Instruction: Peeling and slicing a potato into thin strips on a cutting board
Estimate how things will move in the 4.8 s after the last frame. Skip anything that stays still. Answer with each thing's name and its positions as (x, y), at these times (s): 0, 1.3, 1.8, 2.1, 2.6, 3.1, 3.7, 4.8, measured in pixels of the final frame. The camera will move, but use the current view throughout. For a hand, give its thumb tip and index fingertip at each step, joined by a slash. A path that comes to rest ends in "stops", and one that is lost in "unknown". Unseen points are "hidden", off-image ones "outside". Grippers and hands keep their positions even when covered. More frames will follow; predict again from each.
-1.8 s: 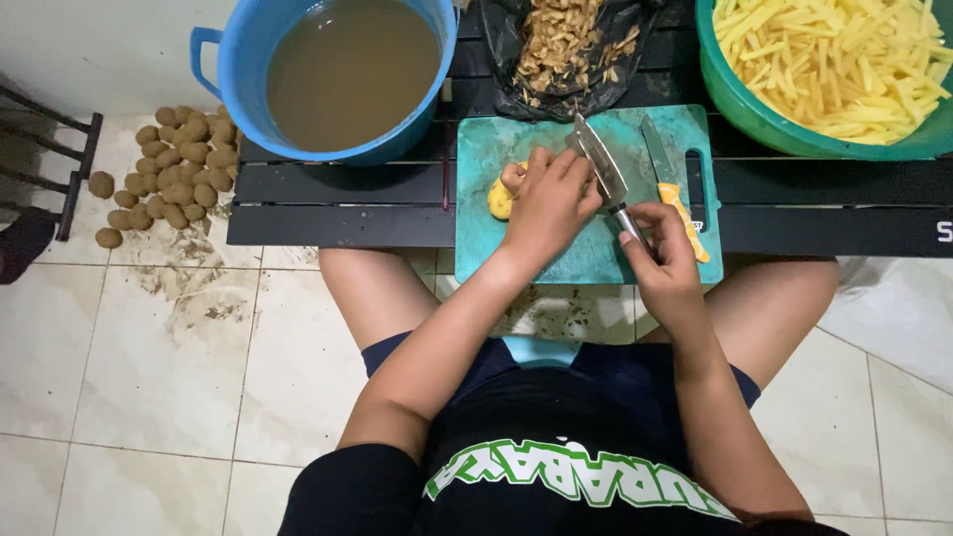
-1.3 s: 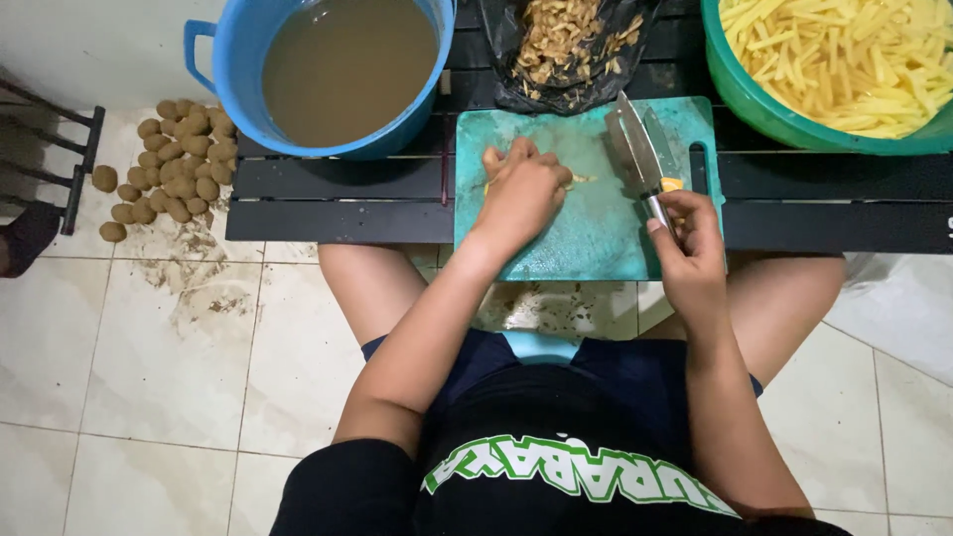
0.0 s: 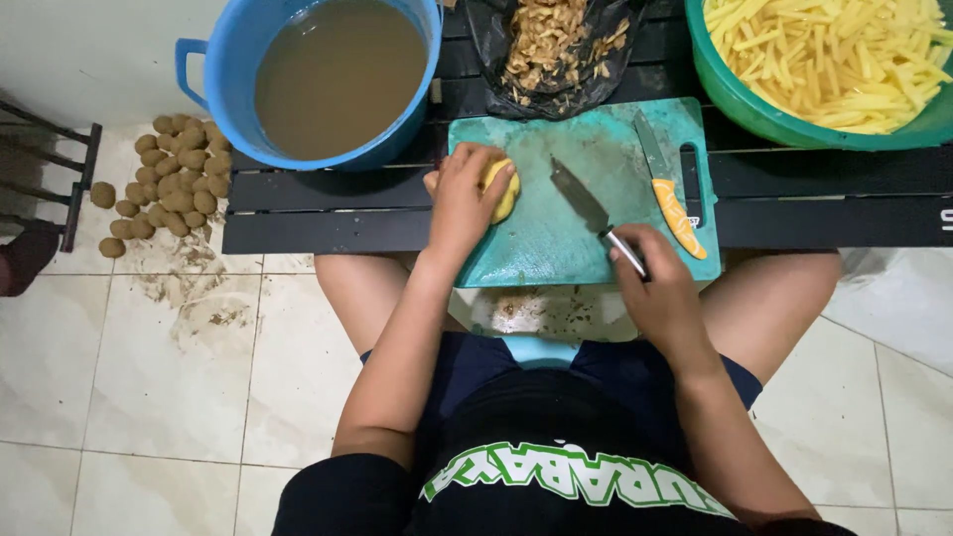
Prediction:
metal peeler with black handle: (594, 216) (600, 218) (613, 114) (605, 98) (643, 141) (620, 126) (616, 142) (616, 142)
knife with orange handle: (664, 183) (664, 183) (664, 183) (664, 183) (664, 183) (664, 183) (651, 184) (607, 251)
peeled potato: (499, 189) hidden (507, 193) (507, 193) (505, 191) (500, 195) (500, 196) (467, 180)
left hand: (514, 171)/(507, 159) (562, 186)/(554, 188) (524, 79)/(525, 50) (496, 136)/(501, 120) (522, 219)/(500, 156) (512, 222)/(485, 177) (508, 228)/(508, 171) (479, 181)/(443, 148)
right hand: (613, 255)/(612, 238) (614, 251)/(612, 236) (641, 157)/(642, 143) (595, 107)/(596, 86) (645, 179)/(645, 152) (621, 178)/(623, 150) (654, 221)/(678, 205) (614, 286)/(621, 274)

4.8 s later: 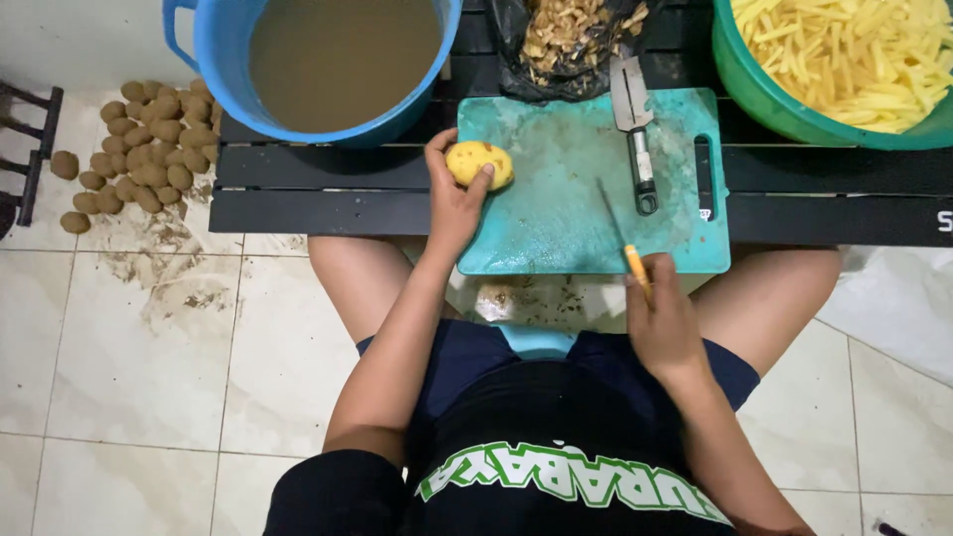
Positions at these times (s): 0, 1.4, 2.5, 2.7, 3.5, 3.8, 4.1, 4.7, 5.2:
knife with orange handle: (627, 246) (581, 244) (540, 281) (526, 300) (637, 273) (641, 319) (646, 328) (630, 323) (580, 362)
left hand: (489, 168)/(453, 131) (471, 163)/(431, 136) (473, 161)/(438, 135) (473, 160)/(438, 135) (467, 164)/(440, 135) stops
right hand: (627, 281)/(634, 269) (640, 248)/(639, 235) (603, 276)/(596, 262) (588, 293)/(579, 281) (671, 282)/(665, 268) (670, 322)/(654, 303) (669, 342)/(654, 320) (650, 296)/(631, 280) (652, 249)/(607, 248)

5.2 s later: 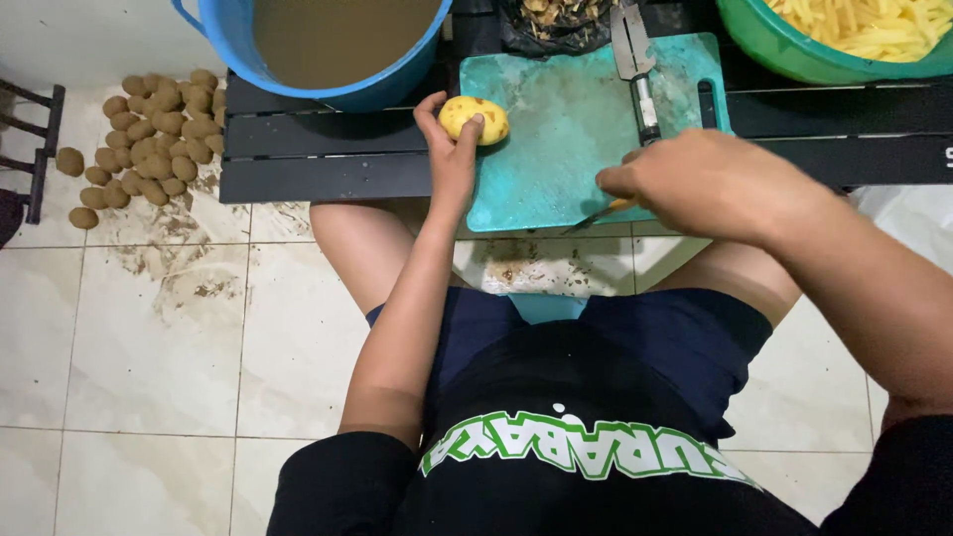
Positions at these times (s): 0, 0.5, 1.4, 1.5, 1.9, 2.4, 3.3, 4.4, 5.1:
knife with orange handle: (608, 210) (666, 173) (641, 135) (638, 155) (619, 131) (601, 138) (593, 148) stops
peeled potato: (474, 121) (477, 118) (560, 129) (560, 130) (564, 128) (563, 131) stops
left hand: (474, 123)/(442, 96) (477, 119)/(445, 92) (565, 145)/(571, 117) (565, 145)/(566, 111) (568, 148)/(561, 122) (571, 152)/(558, 126) unknown
right hand: (667, 188)/(620, 191) (730, 185)/(722, 159) (651, 171)/(648, 166) (666, 162)/(644, 165) (634, 164)/(640, 137) (623, 175)/(626, 146) (610, 193)/(610, 160) (612, 183)/(610, 150) (608, 187)/(606, 150)

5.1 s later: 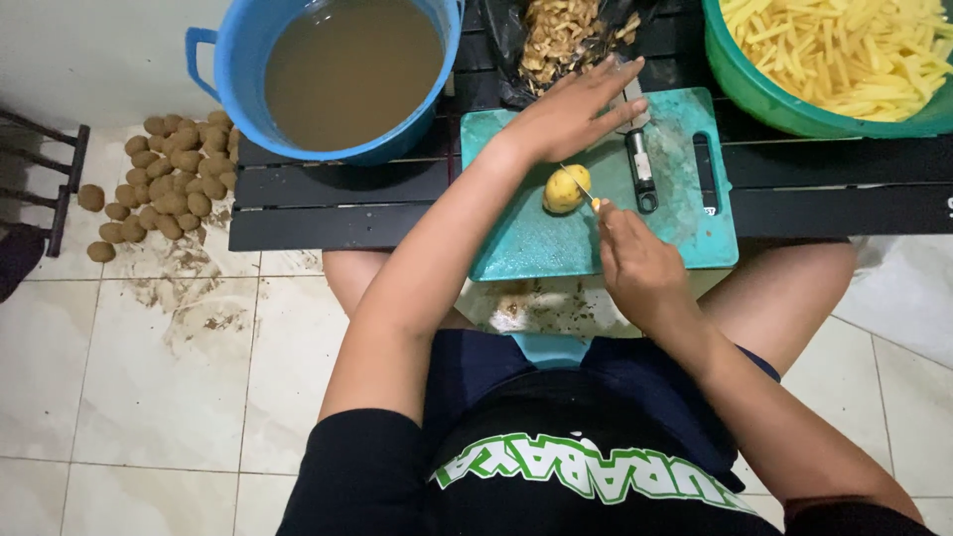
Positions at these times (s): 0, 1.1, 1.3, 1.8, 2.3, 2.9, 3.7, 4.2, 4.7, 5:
knife with orange handle: (593, 199) (585, 199) (584, 199) (583, 200) (581, 198) (583, 201) (582, 212) (595, 222) (599, 233) (635, 258)
peeled potato: (566, 189) (566, 189) (566, 189) (566, 189) (566, 189) (566, 189) (566, 189) (558, 192) (550, 195) (546, 196)
cut potato half: hidden hidden hidden hidden hidden hidden (584, 184) (576, 180) (568, 175) (563, 172)
left hand: (636, 112)/(636, 61) (628, 111)/(629, 68) (628, 109)/(627, 68) (625, 112)/(624, 73) (624, 113)/(622, 81) (620, 113)/(618, 86) (595, 100)/(611, 86) (613, 184)/(618, 168) (608, 168)/(615, 151) (570, 149)/(575, 113)
right hand: (603, 235)/(600, 200) (596, 237)/(595, 203) (594, 237)/(595, 203) (593, 243)/(591, 208) (595, 242)/(594, 209) (592, 240)/(593, 215) (588, 235)/(590, 219) (596, 237)/(595, 216) (608, 255)/(607, 243) (656, 283)/(652, 266)

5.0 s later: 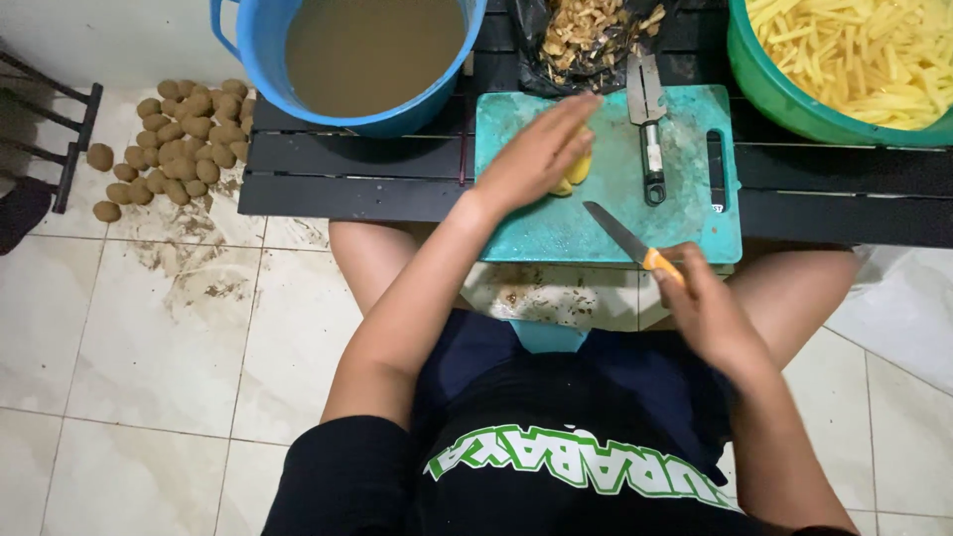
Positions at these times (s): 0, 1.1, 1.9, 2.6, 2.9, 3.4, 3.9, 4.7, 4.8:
knife with orange handle: (642, 253) (627, 173) (609, 232) (593, 212) (599, 211) (600, 214) (594, 209) stops
cut potato half: (579, 161) (615, 128) (597, 138) stops
left hand: (589, 139)/(596, 103) (543, 195)/(568, 167) (550, 211)/(543, 179) (564, 223)/(550, 179) (561, 228)/(551, 182) (544, 174)/(548, 180) (548, 59)/(539, 10) (529, 37)/(529, 15) (532, 30)/(529, 1)
right hand: (661, 279)/(657, 261) (635, 200)/(636, 182) (616, 258)/(614, 229) (599, 236)/(604, 230) stops

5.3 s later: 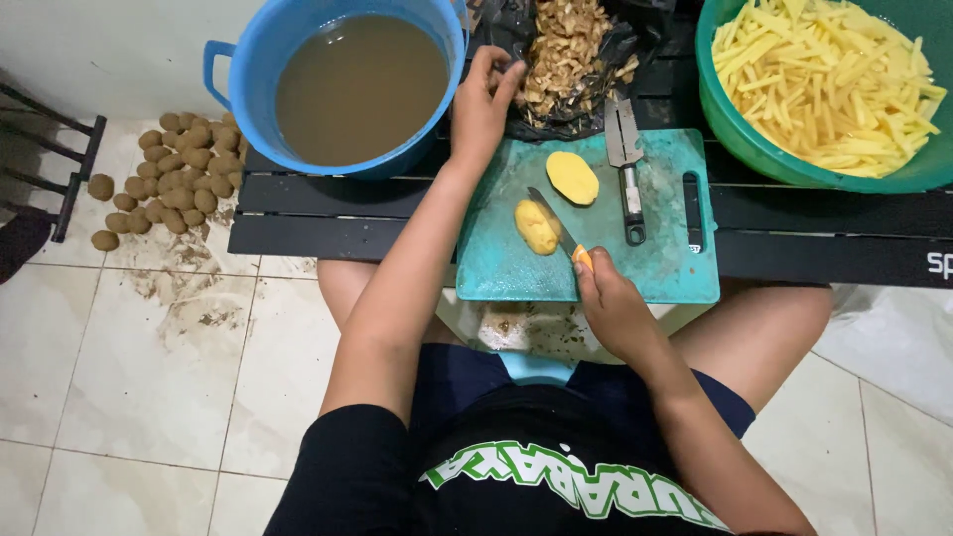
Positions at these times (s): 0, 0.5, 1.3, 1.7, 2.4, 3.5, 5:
knife with orange handle: (572, 247) (576, 245) (578, 246) (570, 245) (580, 239) (567, 250) (601, 283)
left hand: (519, 71)/(509, 65) (517, 92)/(507, 54) (494, 116)/(484, 71) (507, 98)/(489, 74) (546, 250)/(531, 219) stops
right hand: (581, 270)/(583, 270) (585, 268)/(584, 270) (586, 268)/(585, 271) (578, 269)/(581, 271) (582, 260)/(587, 259) (566, 268)/(581, 278) (611, 293)/(620, 320)

